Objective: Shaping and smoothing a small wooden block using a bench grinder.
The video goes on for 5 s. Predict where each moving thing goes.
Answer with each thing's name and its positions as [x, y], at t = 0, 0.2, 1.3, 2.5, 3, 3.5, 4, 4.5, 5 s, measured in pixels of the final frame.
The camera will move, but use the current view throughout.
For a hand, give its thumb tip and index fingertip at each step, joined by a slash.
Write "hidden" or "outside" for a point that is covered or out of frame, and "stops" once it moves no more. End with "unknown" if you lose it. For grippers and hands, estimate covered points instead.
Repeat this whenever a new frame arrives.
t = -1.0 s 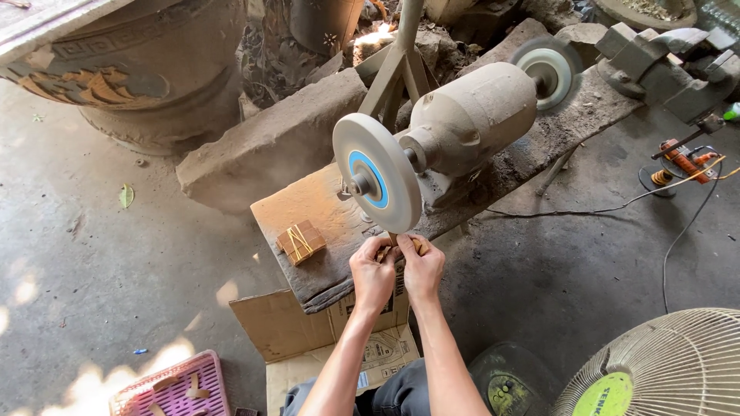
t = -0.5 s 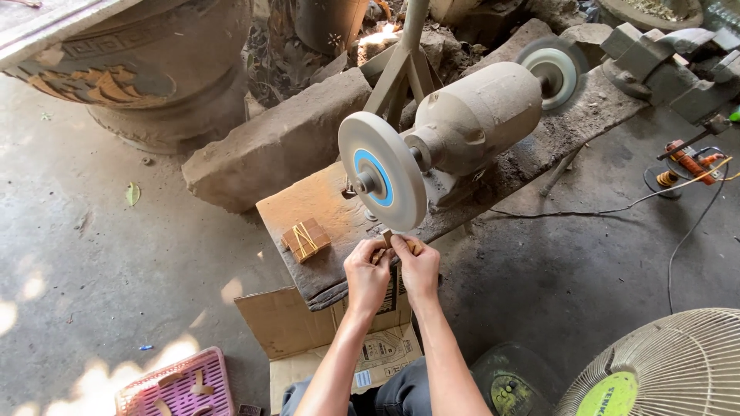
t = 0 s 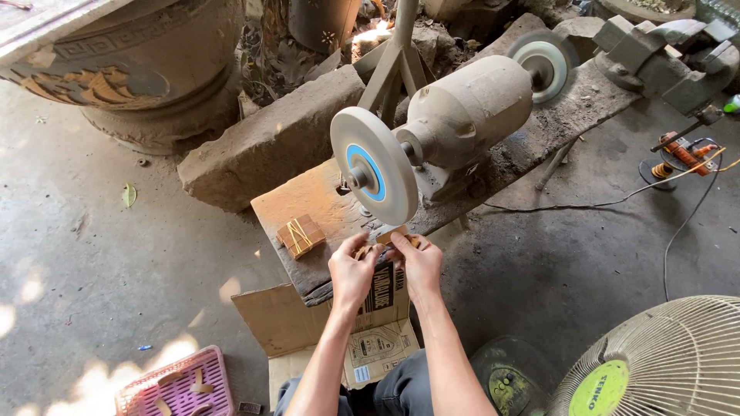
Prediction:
bunch of small wooden pieces: [415, 242] [407, 238] [406, 241] [396, 244] [402, 242] [404, 248] [425, 236] [409, 236] [404, 242]
left hand: [380, 248]/[369, 234] [374, 244]/[371, 238] [376, 247]/[369, 241] [372, 246]/[368, 245] [379, 246]/[375, 243] [374, 245]/[375, 240] [389, 232]/[388, 234] [377, 243]/[370, 237] [381, 242]/[375, 242]
right hand: [393, 237]/[398, 241] [387, 234]/[391, 237] [383, 236]/[384, 235] [378, 245]/[376, 233] [382, 242]/[379, 235] [387, 250]/[387, 239] [405, 228]/[407, 227] [388, 229]/[389, 234] [385, 243]/[381, 231]

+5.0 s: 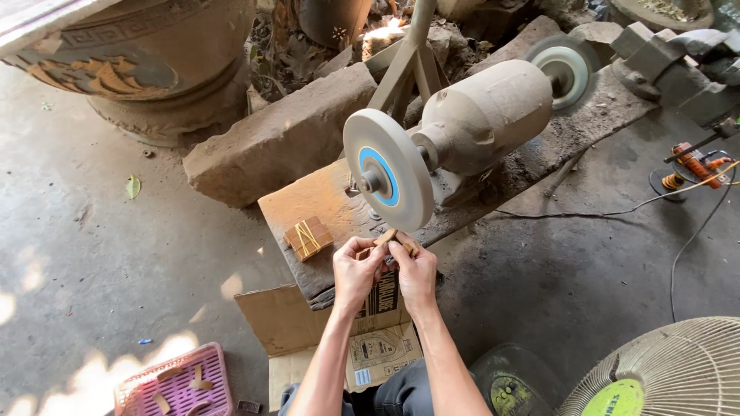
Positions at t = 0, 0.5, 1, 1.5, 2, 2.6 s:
small curved wooden piece: [385, 237] [389, 239] [394, 238] [386, 258] [397, 248] [402, 238]
bunch of small wooden pieces: [408, 246] [413, 248] [421, 247] [410, 260] [426, 251] [428, 247]
left hand: [385, 245]/[379, 245] [387, 248]/[382, 246] [393, 248]/[386, 246] [385, 249]/[385, 251] [399, 253]/[392, 256] [405, 250]/[404, 248]
right hand: [389, 246]/[386, 234] [390, 248]/[390, 236] [404, 244]/[400, 242] [381, 265]/[386, 262] [402, 246]/[401, 246] [407, 243]/[405, 237]

